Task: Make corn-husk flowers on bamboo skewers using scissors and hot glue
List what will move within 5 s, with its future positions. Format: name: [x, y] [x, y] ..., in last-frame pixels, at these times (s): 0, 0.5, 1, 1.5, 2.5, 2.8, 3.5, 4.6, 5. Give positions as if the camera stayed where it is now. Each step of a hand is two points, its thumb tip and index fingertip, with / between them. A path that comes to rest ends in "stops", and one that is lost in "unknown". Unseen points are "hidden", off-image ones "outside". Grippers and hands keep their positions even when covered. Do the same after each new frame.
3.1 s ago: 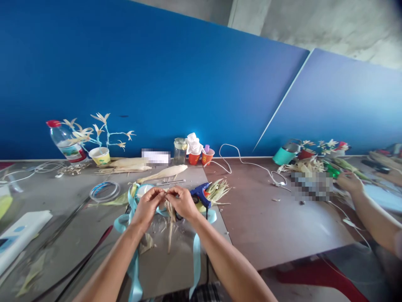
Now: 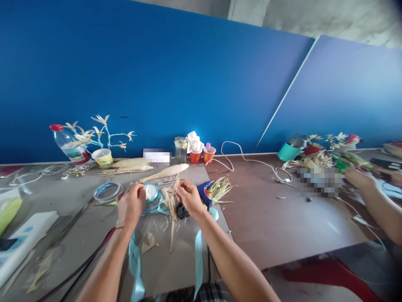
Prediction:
pale corn-husk flower: [142, 186] [148, 182] [149, 178] [162, 181] [166, 188] [167, 188] [165, 186] [168, 189] [170, 189]
left hand: [145, 189]/[145, 189] [155, 194]/[155, 197] [159, 188]/[158, 186] [166, 193]/[167, 195] [169, 193]/[167, 201] [170, 194]/[168, 199] [170, 193]/[169, 201] [169, 197]/[170, 201] [171, 196]/[168, 206]
right hand: [177, 188]/[179, 189] [179, 186]/[181, 187] [178, 184]/[179, 180] [175, 187]/[176, 185] [172, 189]/[174, 189] stops

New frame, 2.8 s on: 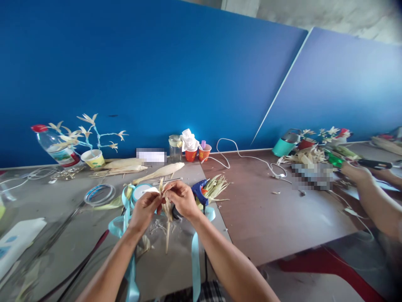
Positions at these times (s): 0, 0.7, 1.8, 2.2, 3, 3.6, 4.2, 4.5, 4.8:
left hand: [164, 195]/[163, 200] [164, 194]/[163, 202] [163, 198]/[164, 202] [165, 197]/[162, 208] [166, 197]/[163, 208] [161, 196]/[159, 198] [163, 202]/[163, 205] [162, 196]/[161, 199] [163, 195]/[162, 196]

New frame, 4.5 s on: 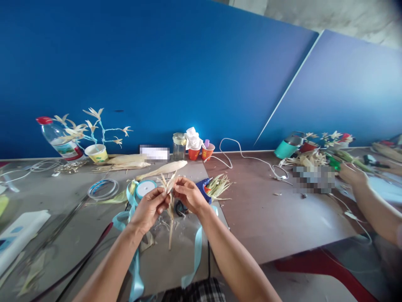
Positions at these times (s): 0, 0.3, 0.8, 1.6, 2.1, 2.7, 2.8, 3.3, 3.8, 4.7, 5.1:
pale corn-husk flower: [169, 185] [168, 184] [169, 185] [168, 183] [164, 180] [163, 180] [163, 180] [158, 178] [155, 178] [151, 183] [145, 180]
blue hot glue gun: [203, 187] [203, 187] [203, 187] [203, 187] [203, 187] [201, 187] [200, 188] [205, 177] [214, 160] [181, 185] [179, 185]
green corn husk bundle: [217, 186] [217, 186] [217, 186] [217, 186] [217, 186] [217, 186] [217, 186] [203, 201] [190, 190] [165, 193] [162, 194]
left hand: [168, 192]/[166, 196] [168, 192]/[167, 193] [168, 192]/[167, 192] [169, 193]/[168, 193] [165, 190]/[162, 190] [164, 190]/[162, 190] [163, 190]/[161, 190] [161, 189]/[158, 190] [157, 188]/[155, 188] [155, 195]/[153, 195] [150, 192]/[148, 190]
right hand: [175, 187]/[175, 185] [169, 189]/[172, 191] [170, 189]/[173, 192] [169, 189]/[172, 192] [179, 182]/[178, 180] [197, 199]/[203, 189] [199, 198]/[203, 189] [213, 187]/[211, 177] [218, 174]/[215, 175] [180, 201]/[183, 195] [178, 202]/[182, 198]

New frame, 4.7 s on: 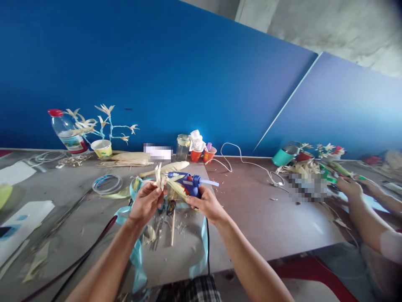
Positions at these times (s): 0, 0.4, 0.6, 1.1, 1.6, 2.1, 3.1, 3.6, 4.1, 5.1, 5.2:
blue hot glue gun: [190, 182] [187, 181] [185, 182] [217, 162] [192, 182] [188, 189] [185, 192] [183, 193] [179, 199] stops
left hand: [163, 191]/[160, 191] [158, 187]/[155, 186] [161, 190]/[160, 189] [157, 183]/[156, 183] [157, 182]/[154, 184] [159, 182]/[157, 183] stops
right hand: [186, 197]/[188, 193] [184, 199]/[187, 196] [182, 199]/[182, 195] [210, 178]/[210, 173] [188, 196]/[180, 196] [180, 202]/[179, 201] [178, 202]/[183, 203] [178, 202]/[182, 203] [179, 204]/[179, 204] stops

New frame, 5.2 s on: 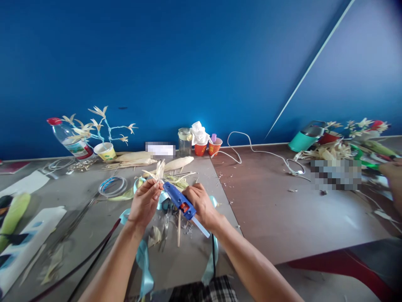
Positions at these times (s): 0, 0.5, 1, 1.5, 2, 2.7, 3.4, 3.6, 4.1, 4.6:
pale corn-husk flower: [157, 174] [156, 173] [155, 174] [159, 175] [165, 177] [168, 180] [174, 180] [174, 179] [173, 184] [173, 183]
blue hot glue gun: [180, 200] [180, 201] [179, 202] [198, 177] [191, 183] [190, 187] [193, 182] stops
left hand: [160, 184]/[157, 184] [160, 184]/[156, 183] [159, 184]/[155, 183] [161, 186]/[158, 184] [165, 188]/[162, 186] [168, 189]/[165, 188] [173, 190]/[170, 189] stops
right hand: [182, 204]/[183, 203] [179, 206]/[182, 203] [181, 205]/[182, 204] [199, 187]/[201, 183] [191, 193]/[195, 188] [189, 190]/[190, 183] [179, 194]/[171, 190] [179, 193]/[172, 190] [175, 195]/[171, 193] [176, 196]/[174, 193]

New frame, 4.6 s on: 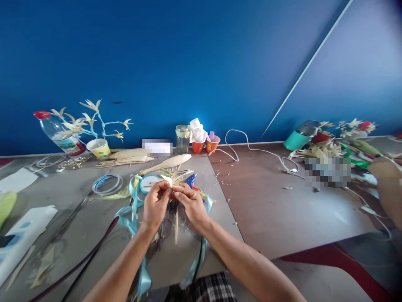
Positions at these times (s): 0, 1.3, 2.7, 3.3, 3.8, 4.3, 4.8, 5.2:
pale corn-husk flower: [171, 181] [177, 181] [171, 184] [180, 197] [178, 200] [176, 199] [177, 202] [172, 194]
left hand: [172, 188]/[168, 187] [176, 192]/[176, 192] [172, 186]/[168, 199] [177, 195]/[171, 205] [176, 200]/[170, 210] [175, 197]/[172, 205] [176, 201]/[173, 208] [171, 193]/[171, 200]
right hand: [174, 194]/[172, 191] [178, 189]/[180, 192] [180, 191]/[180, 192] [185, 187]/[186, 192] [190, 185]/[195, 189] [185, 189]/[185, 196] [189, 192]/[191, 197] [197, 174]/[201, 188]

